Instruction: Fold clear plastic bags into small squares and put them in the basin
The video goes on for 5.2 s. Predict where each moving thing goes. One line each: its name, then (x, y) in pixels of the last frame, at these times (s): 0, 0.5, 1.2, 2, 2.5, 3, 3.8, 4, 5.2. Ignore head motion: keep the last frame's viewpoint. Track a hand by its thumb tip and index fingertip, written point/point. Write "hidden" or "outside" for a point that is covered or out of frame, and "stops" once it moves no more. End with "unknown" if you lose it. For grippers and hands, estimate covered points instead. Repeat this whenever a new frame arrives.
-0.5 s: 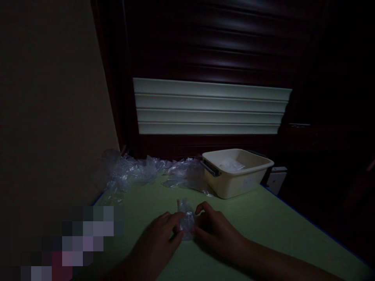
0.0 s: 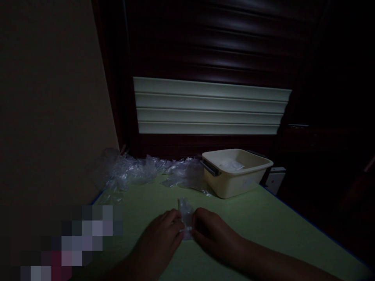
clear plastic bag: (186, 221) (186, 220) (185, 222) (185, 221) (186, 222) (184, 228) (183, 236) (186, 224) (242, 141)
left hand: (179, 233)/(187, 230) (179, 235)/(186, 235) (168, 235)/(189, 224) (179, 232)/(187, 234) (177, 226)/(183, 224) (175, 230)/(181, 213) (174, 229)/(181, 224) (176, 226)/(178, 226) (192, 186)/(199, 184)
right hand: (195, 232)/(195, 229) (197, 228)/(191, 231) (197, 228)/(190, 233) (199, 238)/(187, 231) (193, 225)/(189, 232) (190, 231)/(190, 220) (193, 229)/(192, 230) (194, 217)/(193, 222) (243, 147)/(239, 150)

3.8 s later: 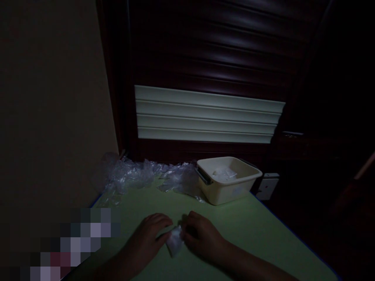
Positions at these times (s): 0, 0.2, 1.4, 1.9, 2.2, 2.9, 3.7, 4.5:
clear plastic bag: (175, 240) (178, 230) (231, 157) (227, 168) (227, 171) (226, 167) hidden hidden
left hand: (168, 233)/(174, 228) (170, 231)/(172, 230) (186, 194)/(193, 192) (214, 174)/(216, 175) (213, 176)/(216, 176) (214, 180)/(215, 177) (166, 214)/(165, 211) (159, 208)/(163, 205)
right hand: (185, 234)/(184, 235) (186, 223)/(185, 227) (234, 160)/(231, 161) (232, 163)/(230, 161) (226, 165)/(226, 162) (218, 157)/(217, 158) (179, 198)/(180, 192) (187, 181)/(186, 184)

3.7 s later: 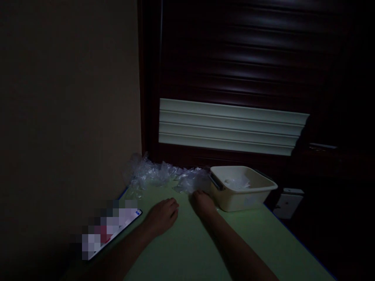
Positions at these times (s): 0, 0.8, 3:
clear plastic bag: (192, 181) (192, 182) (190, 210)
left hand: (180, 210)/(179, 207) (175, 203)/(178, 202) (157, 183)/(172, 188)
right hand: (191, 198)/(192, 193) (201, 183)/(199, 186) unknown

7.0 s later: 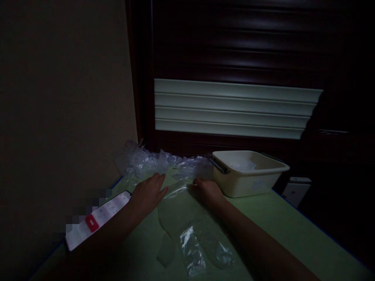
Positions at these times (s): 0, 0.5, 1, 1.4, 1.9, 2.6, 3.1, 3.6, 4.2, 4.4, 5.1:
clear plastic bag: (190, 221) (188, 218) (190, 215) (191, 205) (197, 211) (191, 226) (188, 229) (188, 230) (187, 231) (187, 232) (187, 237)
left hand: (167, 189)/(168, 182) (176, 209)/(176, 200) (178, 219)/(176, 197) (176, 215)/(176, 198) (162, 215)/(175, 215) (166, 228)/(174, 217) (164, 229)/(175, 221) (160, 240)/(177, 237) (162, 231)/(171, 219) (163, 229)/(171, 224) (158, 248)/(166, 256)
right hand: (194, 187)/(193, 187) (191, 196)/(192, 192) (202, 195)/(200, 190) (175, 277)/(170, 250) (188, 253)/(182, 259) (184, 222)/(185, 217) (193, 226)/(192, 215) (191, 224)/(192, 216) (187, 221)/(188, 215) (187, 221)/(187, 217) (188, 226)/(184, 228)

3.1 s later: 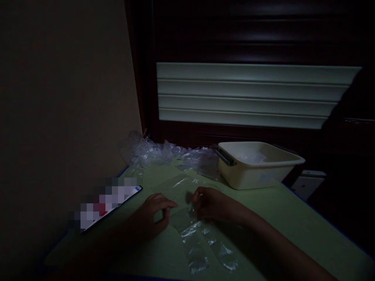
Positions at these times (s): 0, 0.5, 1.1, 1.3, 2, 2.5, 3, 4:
clear plastic bag: (190, 217) (190, 218) (189, 219) (189, 220) (189, 225) (190, 224) (191, 213) (192, 217)
left hand: (167, 216)/(177, 209) (163, 226)/(179, 224) (164, 218)/(173, 207) (166, 216)/(174, 212) (161, 232)/(169, 240) (162, 234)/(167, 242) (161, 236)/(169, 241) (159, 242)/(169, 246)
right hand: (195, 215)/(194, 204) (194, 213)/(195, 206) (189, 210)/(190, 204) (189, 210)/(190, 206) (190, 214)/(186, 216) (194, 214)/(193, 219) outside/(193, 275) (192, 240)/(189, 240)

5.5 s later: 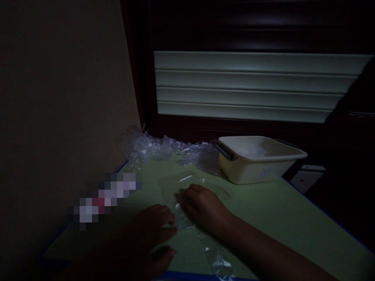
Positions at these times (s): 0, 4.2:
clear plastic bag: (189, 213) (197, 199)
left hand: (167, 246)/(180, 237) (195, 235)/(196, 228)
right hand: (184, 203)/(183, 205) (217, 248)/(207, 248)

